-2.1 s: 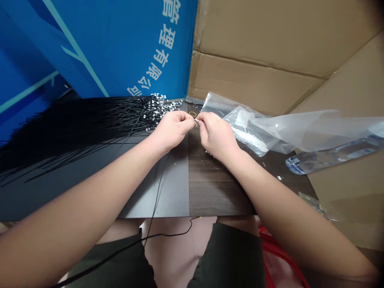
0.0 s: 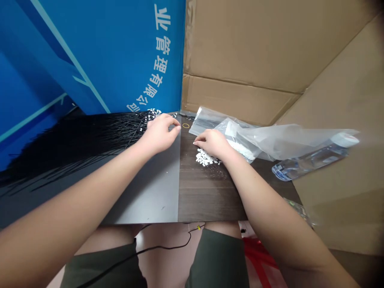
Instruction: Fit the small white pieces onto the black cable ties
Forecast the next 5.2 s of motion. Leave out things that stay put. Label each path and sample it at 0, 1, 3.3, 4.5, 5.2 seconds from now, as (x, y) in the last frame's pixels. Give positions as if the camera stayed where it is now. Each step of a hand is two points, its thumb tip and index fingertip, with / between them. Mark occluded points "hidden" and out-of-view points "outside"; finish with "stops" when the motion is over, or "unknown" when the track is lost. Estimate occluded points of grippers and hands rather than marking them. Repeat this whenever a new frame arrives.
black cable tie: hidden hidden (227, 185) (207, 175) (209, 180)
small white plastic piece: (194, 143) (190, 136) (177, 125) (180, 130) (179, 130)
left hand: (178, 127)/(178, 128) (185, 141)/(186, 142) (178, 128)/(178, 127) (186, 130)/(183, 135) (181, 129)/(179, 134)
right hand: (196, 143)/(195, 145) (193, 135)/(192, 138) (195, 86)/(210, 99) (183, 131)/(185, 133) (182, 132)/(181, 137)

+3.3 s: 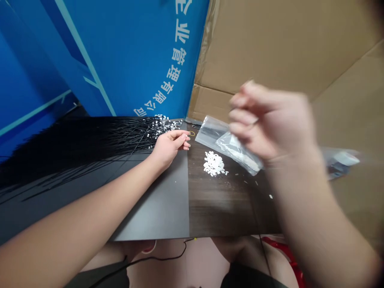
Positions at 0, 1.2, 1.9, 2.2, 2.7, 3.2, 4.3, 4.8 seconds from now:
black cable tie: (253, 200) (220, 186) (222, 191) (222, 193) (229, 198) stops
small white plastic piece: (188, 133) (193, 139) (192, 139) (191, 139) (191, 141) stops
left hand: (190, 136)/(189, 135) (200, 139)/(195, 144) (194, 138)/(191, 142) (191, 137)/(190, 142) (192, 141)/(191, 144) (193, 141)/(191, 145) (198, 139)/(192, 149) (199, 140)/(191, 152)
right hand: (222, 100)/(235, 113) (196, 140)/(197, 142) (195, 141)/(192, 145) (195, 140)/(193, 142) (192, 144)/(193, 149) (195, 141)/(198, 145) (195, 142)/(198, 144) (194, 144)/(196, 145)

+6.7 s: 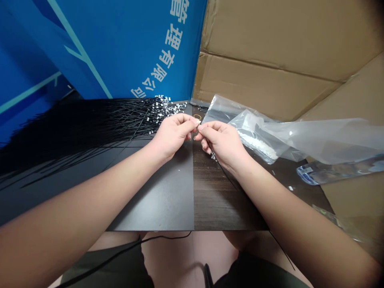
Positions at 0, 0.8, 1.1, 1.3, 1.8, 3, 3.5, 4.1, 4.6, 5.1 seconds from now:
black cable tie: (243, 193) (243, 192) (244, 193) (244, 193) (236, 193) (226, 201) (212, 202) (210, 202) (201, 202) (186, 201)
right hand: (198, 127)/(199, 132) (196, 128)/(197, 132) (198, 128)/(199, 133) (198, 128)/(199, 133) (198, 128)/(199, 133) (204, 124)/(200, 127) stops

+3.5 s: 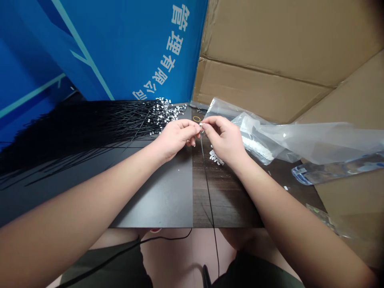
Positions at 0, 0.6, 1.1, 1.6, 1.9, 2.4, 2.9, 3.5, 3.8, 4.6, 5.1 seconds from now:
black cable tie: (210, 200) (209, 200) (199, 200) (185, 200) (185, 199) (167, 195) (166, 195) (166, 198) (167, 198) (100, 136) hidden
small white plastic piece: (200, 126) (199, 127) (199, 127) (199, 127) (200, 127) (200, 126) (200, 127) (200, 127) (199, 126) (153, 99) hidden
small white plastic piece: hidden hidden hidden hidden hidden hidden hidden hidden hidden (211, 141) (207, 129)
left hand: (203, 130)/(199, 134) (199, 132)/(198, 136) (197, 132)/(197, 135) (199, 132)/(197, 136) (202, 131)/(199, 135) (202, 131)/(199, 135) (200, 130)/(199, 134) (200, 132)/(198, 135) (201, 131)/(200, 135) (149, 101)/(150, 98) (201, 132)/(201, 127)
right hand: (205, 125)/(201, 127) (203, 127)/(200, 129) (202, 127)/(199, 129) (204, 128)/(199, 130) (204, 126)/(200, 129) (204, 126)/(201, 129) (204, 127)/(201, 129) (204, 127)/(200, 130) (205, 126)/(202, 127) (212, 138)/(215, 142) (209, 131)/(210, 135)

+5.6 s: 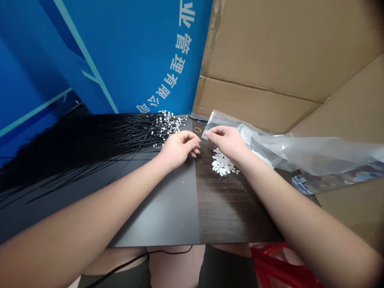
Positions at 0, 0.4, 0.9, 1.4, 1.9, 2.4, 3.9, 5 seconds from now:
black cable tie: hidden (200, 120) (200, 118) (199, 119) (208, 105) (274, 185) (227, 204) (232, 204)
small white plastic piece: (200, 141) hidden hidden hidden hidden hidden (204, 133) (201, 136)
left hand: (203, 140)/(199, 144) (204, 150)/(207, 153) (202, 146)/(205, 147) (201, 146)/(204, 147) (197, 141)/(199, 139) (199, 135)/(196, 133) (208, 138)/(206, 134) (206, 136)/(201, 140)
right hand: (203, 132)/(204, 138) (205, 124)/(205, 124) (205, 117)/(204, 118) (206, 118)/(204, 118) (242, 57)/(232, 66) (247, 95)/(256, 105) (201, 133)/(207, 140) (203, 139)/(202, 140)

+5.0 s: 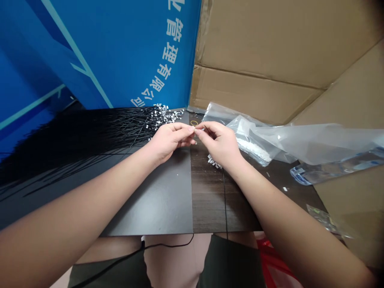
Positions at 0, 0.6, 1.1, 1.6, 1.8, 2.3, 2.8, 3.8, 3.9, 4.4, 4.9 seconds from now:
right hand: (197, 131)/(195, 133) (194, 131)/(192, 132) (194, 136)/(196, 137) (193, 137)/(195, 139) (193, 137)/(195, 139) (193, 136)/(195, 139) (192, 137)/(195, 139) (194, 137)/(196, 139) (194, 137)/(197, 139) (195, 138)/(196, 140) (191, 137)/(193, 141)

